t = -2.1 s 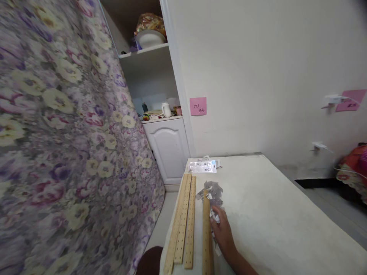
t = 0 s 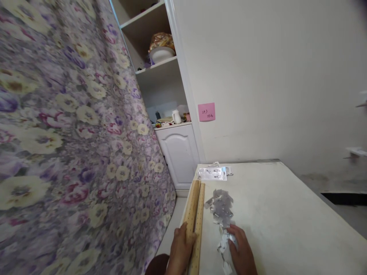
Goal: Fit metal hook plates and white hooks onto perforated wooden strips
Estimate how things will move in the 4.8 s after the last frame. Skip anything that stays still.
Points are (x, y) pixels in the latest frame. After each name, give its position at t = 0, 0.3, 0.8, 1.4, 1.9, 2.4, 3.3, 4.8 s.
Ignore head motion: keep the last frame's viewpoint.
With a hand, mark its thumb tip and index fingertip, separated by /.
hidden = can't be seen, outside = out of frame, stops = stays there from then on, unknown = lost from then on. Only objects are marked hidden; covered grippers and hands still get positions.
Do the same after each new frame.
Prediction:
perforated wooden strip: (191, 222) (191, 221) (190, 218) (191, 215) (190, 211) (190, 213) (190, 217) (190, 224)
pile of white hooks: (225, 246) (225, 247) (225, 246) (224, 242) (224, 239) (224, 240) (225, 244) (228, 238)
left hand: (191, 235)/(185, 224) (189, 239)/(186, 230) (200, 235)/(189, 216) (199, 219)/(190, 204) (198, 216)/(190, 200) (199, 215)/(189, 203) (194, 217)/(190, 214) (230, 264)/(219, 240)
right hand: (231, 238)/(227, 231) (231, 239)/(227, 232) (230, 238)/(227, 231) (230, 238)/(226, 231) (229, 236)/(226, 231) (229, 236)/(226, 231) (230, 239)/(226, 232) (241, 237)/(236, 230)

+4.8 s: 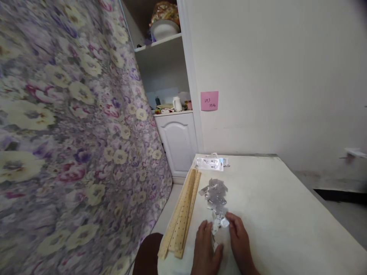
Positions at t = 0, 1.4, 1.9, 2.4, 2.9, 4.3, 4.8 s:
left hand: (218, 245)/(210, 224) (226, 242)/(227, 227) (212, 235)/(214, 228) (212, 232)/(215, 231) (214, 231)/(218, 234) (208, 214)/(211, 215) (203, 216)/(207, 213)
right hand: (231, 223)/(227, 217) (239, 229)/(235, 222) (229, 243)/(225, 230) (231, 240)/(226, 234) (234, 231)/(229, 226) (235, 232)/(230, 227) (235, 233)/(231, 228)

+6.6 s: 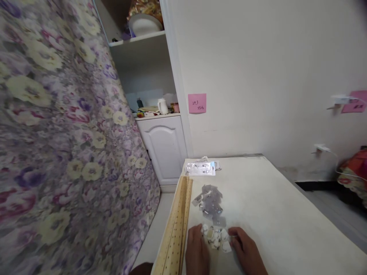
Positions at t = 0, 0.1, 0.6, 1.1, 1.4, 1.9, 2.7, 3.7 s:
left hand: (201, 238)/(203, 226) (200, 229)/(199, 216) (199, 200)/(196, 193) (198, 198)/(198, 196) (197, 196)/(199, 193) (196, 200)/(196, 195) (203, 213)/(205, 211) (196, 219)/(195, 209)
right hand: (233, 238)/(229, 234) (233, 238)/(229, 235) (232, 238)/(228, 237) (232, 239)/(229, 237) (232, 237)/(229, 237) (233, 236)/(230, 235) (222, 218)/(221, 220) (225, 214)/(222, 211)

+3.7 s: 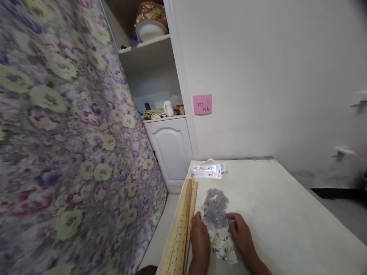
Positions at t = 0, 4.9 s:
right hand: (231, 221)/(228, 217) (345, 263)/(355, 247)

